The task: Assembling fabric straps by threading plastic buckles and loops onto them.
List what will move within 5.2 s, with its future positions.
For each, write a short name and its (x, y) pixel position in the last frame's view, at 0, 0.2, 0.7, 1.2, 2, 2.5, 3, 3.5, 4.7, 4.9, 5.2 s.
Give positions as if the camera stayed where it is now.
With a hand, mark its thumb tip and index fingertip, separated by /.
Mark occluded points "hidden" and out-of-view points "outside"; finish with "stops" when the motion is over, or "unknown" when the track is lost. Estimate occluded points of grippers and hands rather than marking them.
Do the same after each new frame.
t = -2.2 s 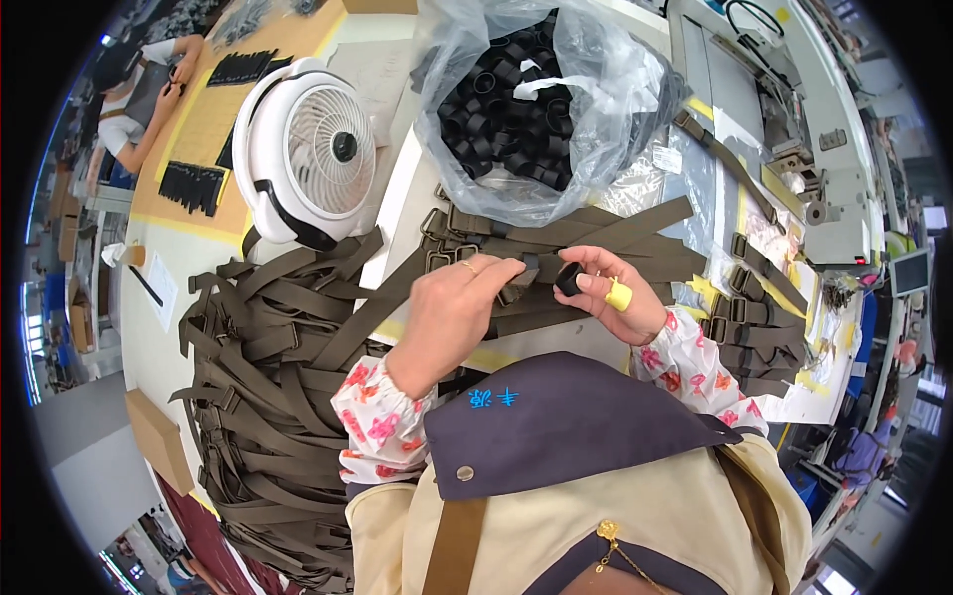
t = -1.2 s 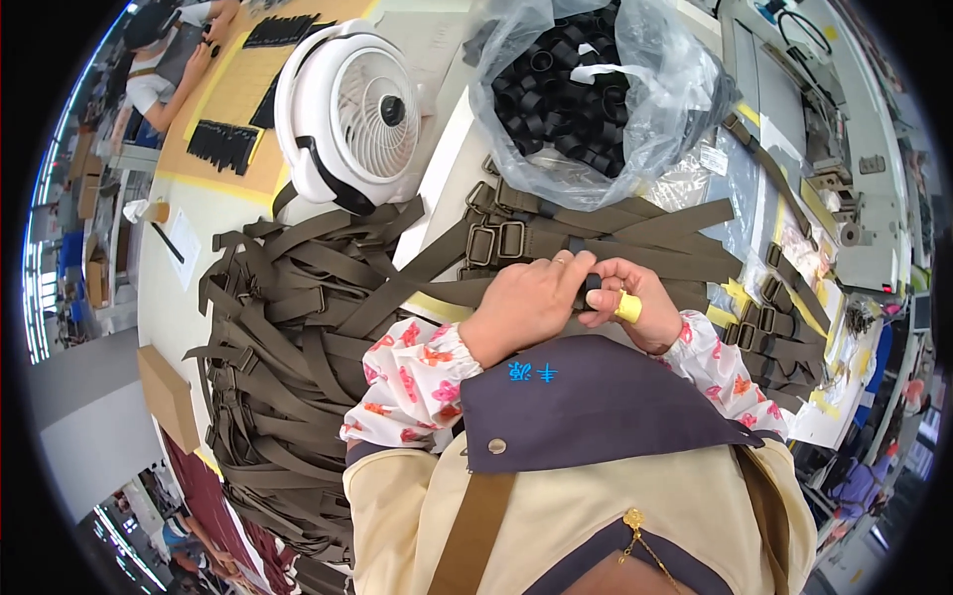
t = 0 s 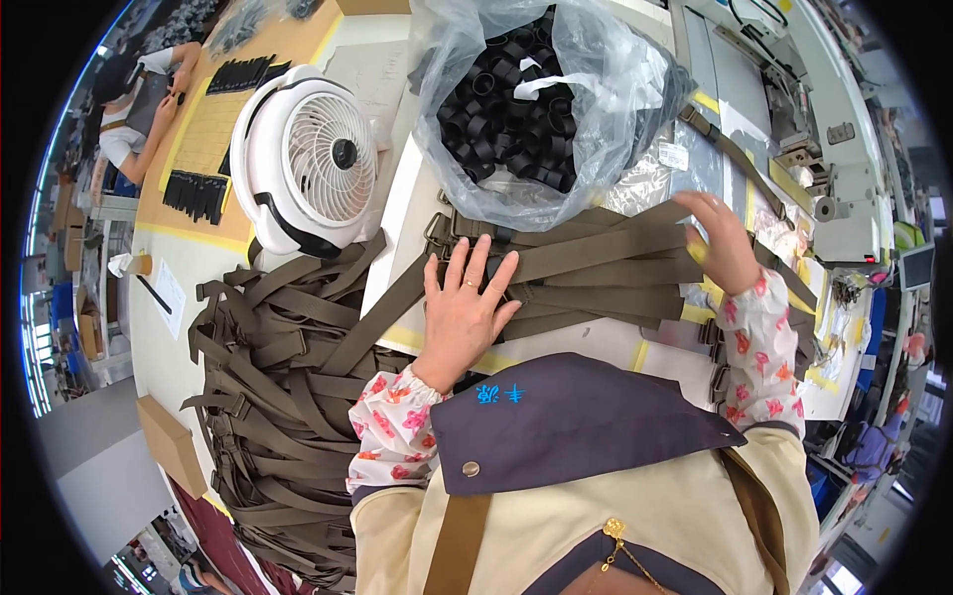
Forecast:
olive strap with metal buckles: hidden hidden hidden hidden (356, 380) (356, 361) (370, 377) (396, 362) (508, 305) (559, 254) (576, 244)
black loop: hidden hidden (527, 246) (500, 313) (527, 274) (532, 290) (518, 327) (592, 270) (514, 272) (501, 273) (540, 246)
left hand: (502, 301)/(512, 257) (506, 307)/(507, 265) (486, 287)/(487, 263) (502, 318)/(497, 301) (448, 315)/(432, 290) (409, 291)/(401, 274) (457, 332)/(458, 320) (532, 317)/(524, 304) (491, 327)/(468, 326) (483, 300)/(481, 287) (505, 292)/(516, 270)
right hand: (684, 221)/(676, 202) (570, 145)/(573, 135) (527, 273)/(540, 255) (518, 335)/(526, 318) (522, 279)/(522, 272) (535, 300)/(524, 287) (515, 339)/(504, 322) (586, 283)/(575, 267) (621, 265)/(611, 255) (705, 223)/(693, 206) (722, 226)/(709, 200)

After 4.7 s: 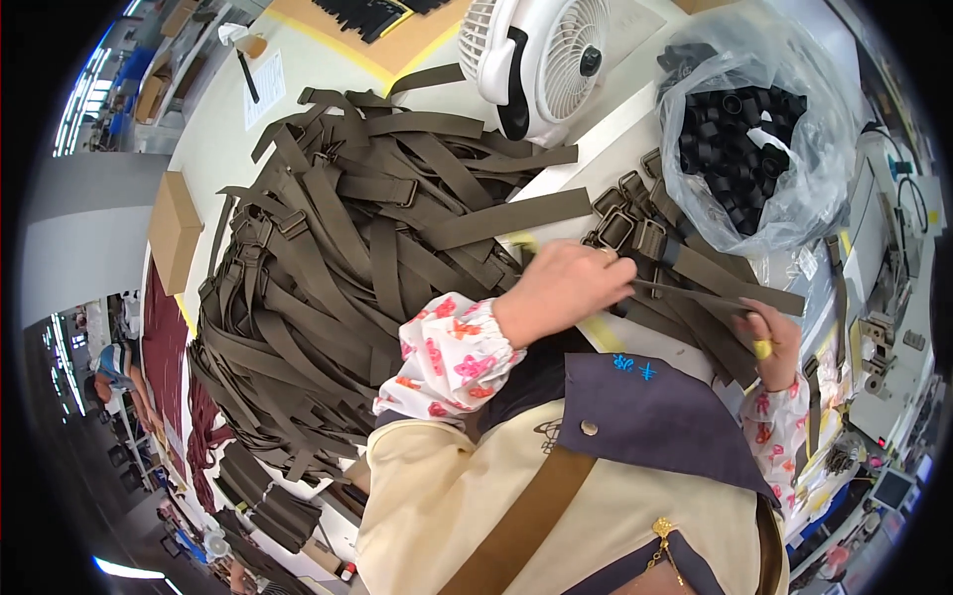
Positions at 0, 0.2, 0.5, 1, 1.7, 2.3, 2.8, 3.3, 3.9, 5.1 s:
olive strap with metal buckles: (648, 286) (703, 273) (724, 275) (718, 267) stops
olive strap with metal buckles: (465, 229) (465, 229) (465, 229) (465, 229) (465, 229) (470, 235) (446, 223) (517, 267) (564, 292) (617, 330)
black loop: (684, 263) (675, 256) (710, 257) stops
black loop: hidden hidden hidden (721, 189) (690, 285) (677, 293) (668, 296) (714, 298) (722, 360) (643, 340)
left hand: (629, 295)/(615, 281) (640, 267)/(651, 256) (651, 273)/(674, 262) (637, 280)/(649, 268) (650, 282)/(650, 264) (549, 217)/(552, 195) (494, 193)/(500, 180) (666, 306)/(686, 270) (661, 331)/(692, 323) (653, 353)/(648, 327)
right hand: (747, 315)/(741, 302) (803, 328)/(805, 310) (809, 339)/(814, 314) (726, 188)/(729, 182) (687, 284)/(686, 271) (676, 300)/(673, 278) (666, 308)/(663, 281) (713, 304)/(713, 286) (706, 369)/(721, 341) (695, 352)/(687, 342)

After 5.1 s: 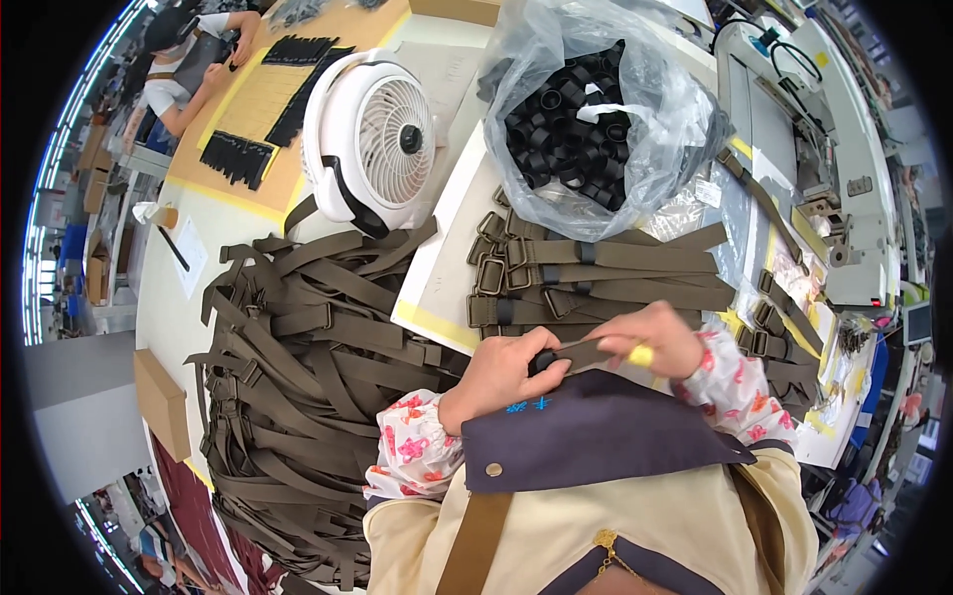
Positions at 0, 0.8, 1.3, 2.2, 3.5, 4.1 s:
olive strap with metal buckles: (514, 364) (568, 268) (570, 263) (570, 263) hidden hidden
olive strap with metal buckles: hidden (293, 391) (291, 377) (610, 287) (502, 288) (485, 295)
black loop: (542, 361) (549, 263) (541, 259) (541, 259) hidden hidden
left hand: (566, 365)/(553, 345) (541, 305)/(561, 276) (325, 378)/(319, 384) (540, 339)/(541, 319) (526, 282)/(544, 277) (540, 296)/(544, 280)
right hand: (604, 346)/(595, 339) (624, 300)/(621, 251) (600, 299)/(593, 263) (726, 205)/(685, 214) (582, 158)/(596, 153) (618, 243)/(604, 225)

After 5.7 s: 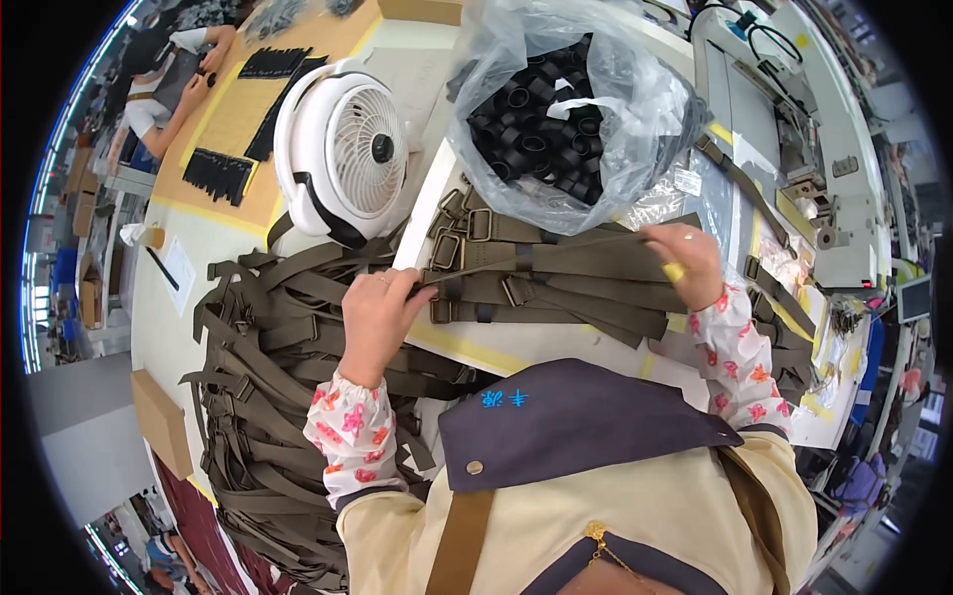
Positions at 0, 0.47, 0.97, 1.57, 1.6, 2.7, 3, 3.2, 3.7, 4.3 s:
olive strap with metal buckles: (514, 263) (567, 248) stops
olive strap with metal buckles: hidden hidden hidden hidden hidden (347, 440) (304, 400) (382, 365) (414, 340) (434, 364)
black loop: hidden hidden (567, 204) (562, 288) (558, 299) (522, 343) (495, 341) (466, 332) (537, 281) (538, 346)
left hand: (426, 292)/(416, 279) (528, 289)/(537, 253) (520, 287)/(518, 268) (540, 321)/(533, 311) (541, 327)/(533, 318) (367, 465)/(366, 456) (279, 405)/(282, 388) (383, 346)/(400, 333) (471, 323)/(473, 312) (486, 380)/(496, 370)
right hand: (649, 246)/(646, 227) (606, 190)/(618, 169) (566, 200)/(561, 199) (563, 286)/(547, 278) (567, 292)/(547, 281) (524, 350)/(506, 331) (502, 355)/(485, 343) (469, 350)/(451, 333) (539, 289)/(521, 287) (541, 349)/(543, 362)

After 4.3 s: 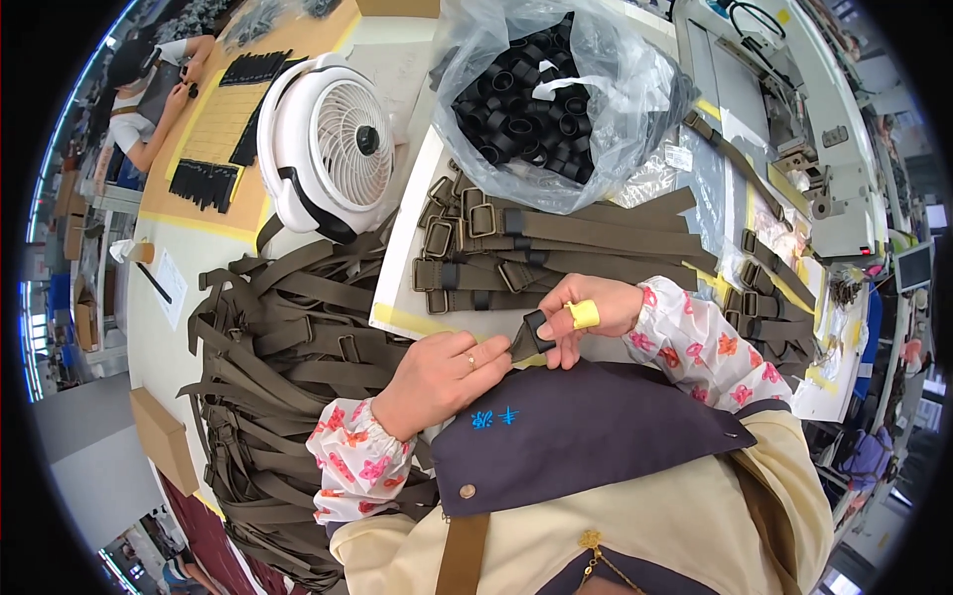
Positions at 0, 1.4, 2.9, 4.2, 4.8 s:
olive strap with metal buckles: (432, 357) (579, 241) stops
olive strap with metal buckles: hidden hidden (258, 472) (262, 432) (359, 390)
black loop: (538, 330) (547, 240) stops
black loop: hidden hidden (535, 336) (532, 341) (464, 374)
left hand: (487, 369)/(496, 358) (520, 313)/(522, 289) (381, 398)/(378, 376) (252, 410)/(235, 420) (239, 375)/(255, 330)
right hand: (541, 333)/(544, 346) (539, 156)/(543, 148) (535, 342)/(530, 332) (535, 346)/(526, 335) (473, 384)/(487, 364)

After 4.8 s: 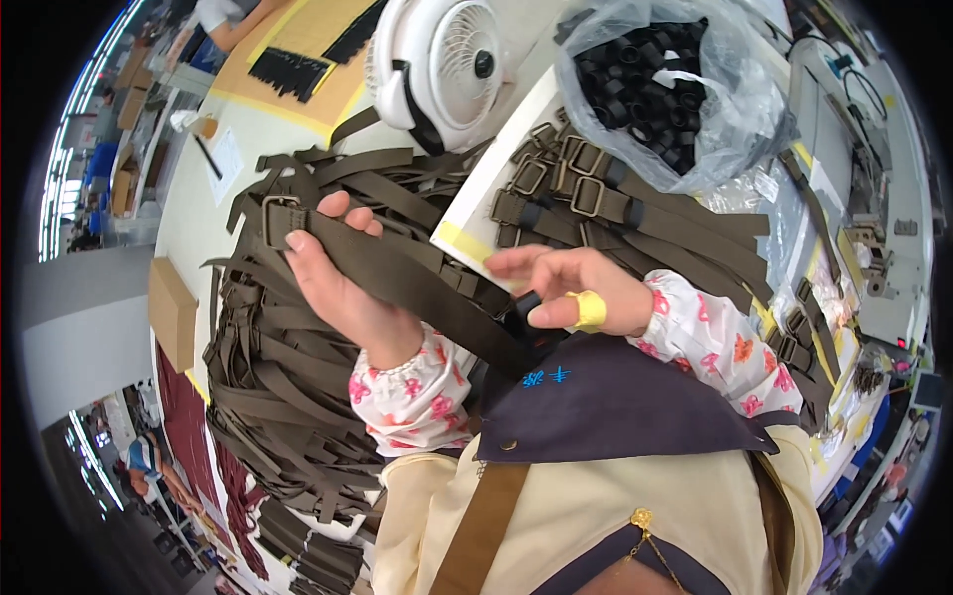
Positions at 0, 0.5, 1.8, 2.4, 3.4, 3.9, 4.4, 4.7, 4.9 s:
olive strap with metal buckles: (417, 290) (429, 314) (434, 257) (455, 248) (469, 256) (622, 218) (693, 208) stops
black loop: (527, 309) (533, 326) (534, 288) (526, 273) (589, 268) (636, 225) (673, 190) stops
left hand: (290, 239)/(323, 200) (300, 266)/(311, 244) (515, 203)/(510, 204) (494, 257)/(498, 216) (565, 316)/(567, 288) (564, 230)/(575, 215) (591, 264)/(623, 244) (589, 259)/(603, 236) (593, 196)/(595, 154)
right hand: (534, 322)/(552, 307) (527, 348)/(531, 331) (550, 336)/(553, 313) (558, 325)/(560, 300) (589, 288)/(584, 290) (753, 264)/(750, 242) (722, 195)/(728, 164) (684, 65)/(702, 27) (697, 82)/(719, 71)

